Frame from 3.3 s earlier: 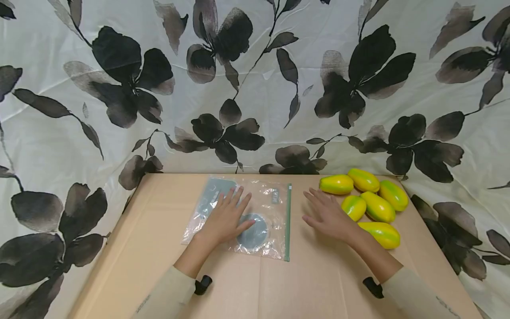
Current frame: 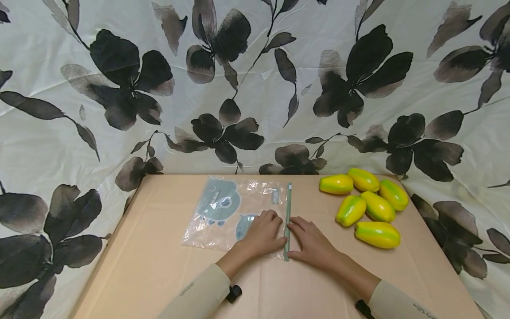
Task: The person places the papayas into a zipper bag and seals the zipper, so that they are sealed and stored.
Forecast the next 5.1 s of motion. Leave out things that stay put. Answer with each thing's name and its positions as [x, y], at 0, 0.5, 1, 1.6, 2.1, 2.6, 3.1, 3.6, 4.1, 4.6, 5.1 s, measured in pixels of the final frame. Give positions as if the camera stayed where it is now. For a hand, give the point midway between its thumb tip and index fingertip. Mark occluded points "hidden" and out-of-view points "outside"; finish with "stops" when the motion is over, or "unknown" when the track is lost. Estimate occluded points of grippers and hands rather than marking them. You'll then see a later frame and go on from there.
right hand: [285, 241] [285, 241] [285, 241] [286, 242] [285, 241] [287, 233] [287, 223] stops

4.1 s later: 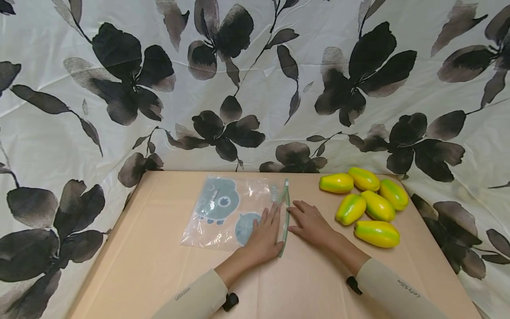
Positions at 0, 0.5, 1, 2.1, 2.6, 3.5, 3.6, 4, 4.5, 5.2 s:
yellow-green papaya: [378, 234] [378, 234] [378, 234] [378, 234] [378, 234] [378, 234] [378, 234] [378, 234] [375, 235] [366, 227]
right hand: [287, 219] [287, 219] [286, 218] [286, 218] [298, 211] [359, 222] [364, 224] [373, 235] [373, 236] [364, 229]

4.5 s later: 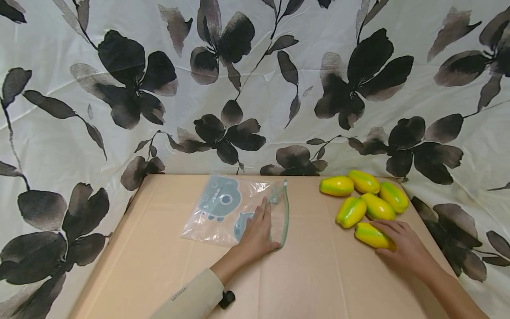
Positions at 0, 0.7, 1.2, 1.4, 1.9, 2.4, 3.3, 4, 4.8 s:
yellow-green papaya: [375, 237] [366, 229] [341, 214] [329, 210] [302, 207] [286, 204] [273, 202] [266, 192] [266, 194]
right hand: [374, 238] [365, 231] [337, 215] [325, 209] [300, 206] [287, 203] [284, 204] [279, 196] [304, 190]

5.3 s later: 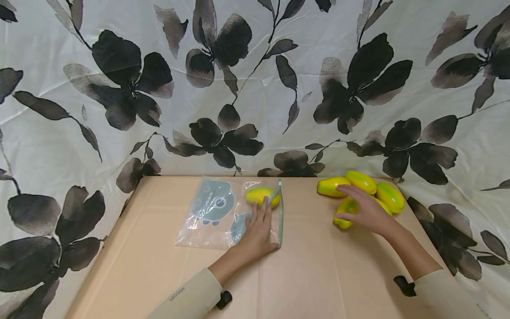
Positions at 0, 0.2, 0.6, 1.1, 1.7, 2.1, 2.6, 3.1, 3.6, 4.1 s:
yellow-green papaya: [347, 213] [347, 213] [348, 217] [348, 222] [344, 222] [336, 219] [316, 215] [298, 211] [291, 209] [286, 206]
right hand: [336, 204] [346, 209] [350, 217] [348, 219] [343, 222] [334, 220] [320, 215] [300, 212] [292, 210] [288, 207]

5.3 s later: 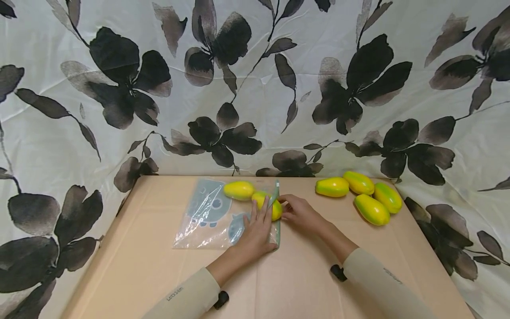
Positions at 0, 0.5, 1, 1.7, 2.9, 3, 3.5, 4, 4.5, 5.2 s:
yellow-green papaya: [267, 205] [256, 204] [250, 203] stops
yellow-green papaya: [371, 210] [371, 210] [371, 210] [371, 210] [368, 211] [368, 211] [367, 216] [355, 214] [332, 209] [298, 207]
right hand: [278, 208] [277, 207] [283, 205] [327, 199] [367, 210] [368, 211] [368, 216] [356, 215] [334, 210] [302, 207]

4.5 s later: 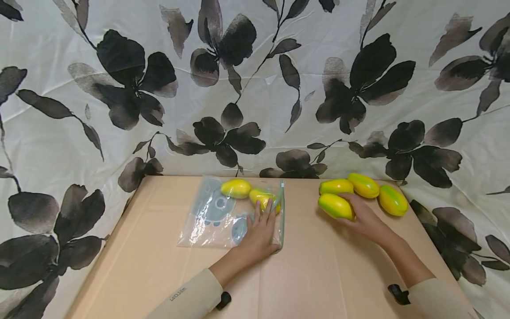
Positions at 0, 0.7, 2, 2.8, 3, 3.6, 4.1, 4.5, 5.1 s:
yellow-green papaya: [337, 207] [303, 206] [284, 216] [274, 211] [272, 209] stops
right hand: [338, 208] [306, 206] [289, 217] [283, 209] [283, 207] [285, 202] [298, 205] [323, 207] [370, 195]

